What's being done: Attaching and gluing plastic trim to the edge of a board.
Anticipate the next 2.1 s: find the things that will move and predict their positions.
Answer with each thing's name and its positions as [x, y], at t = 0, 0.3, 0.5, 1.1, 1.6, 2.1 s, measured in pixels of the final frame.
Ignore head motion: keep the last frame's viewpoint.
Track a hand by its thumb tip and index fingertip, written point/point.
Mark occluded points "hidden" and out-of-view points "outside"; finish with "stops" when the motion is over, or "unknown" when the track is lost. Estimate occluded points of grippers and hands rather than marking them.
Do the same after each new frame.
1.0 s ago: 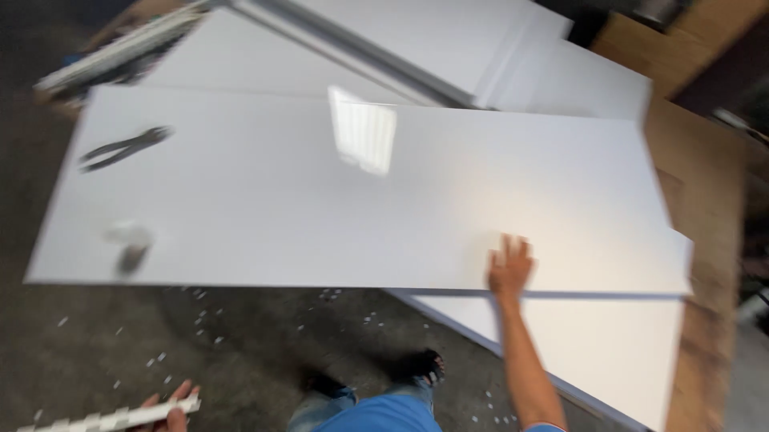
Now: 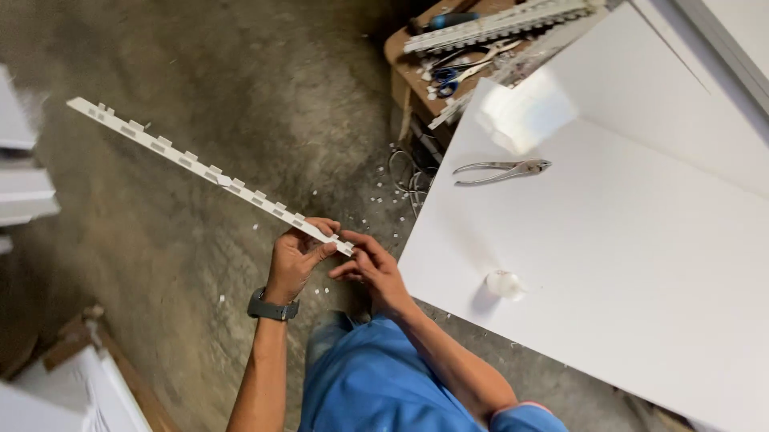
long white notched plastic trim strip: [214, 176] [272, 74] [392, 28] [489, 7] [505, 16] [502, 16]
left hand: [333, 243]/[330, 232] [342, 155]/[349, 146] [398, 120]/[405, 115] [477, 62]/[475, 68] [486, 61]/[487, 69] [483, 60]/[488, 65]
right hand: [360, 251]/[346, 235] [367, 182]/[361, 173] [401, 157]/[399, 145] [457, 123]/[459, 119] [471, 120]/[475, 116] [473, 121]/[476, 117]

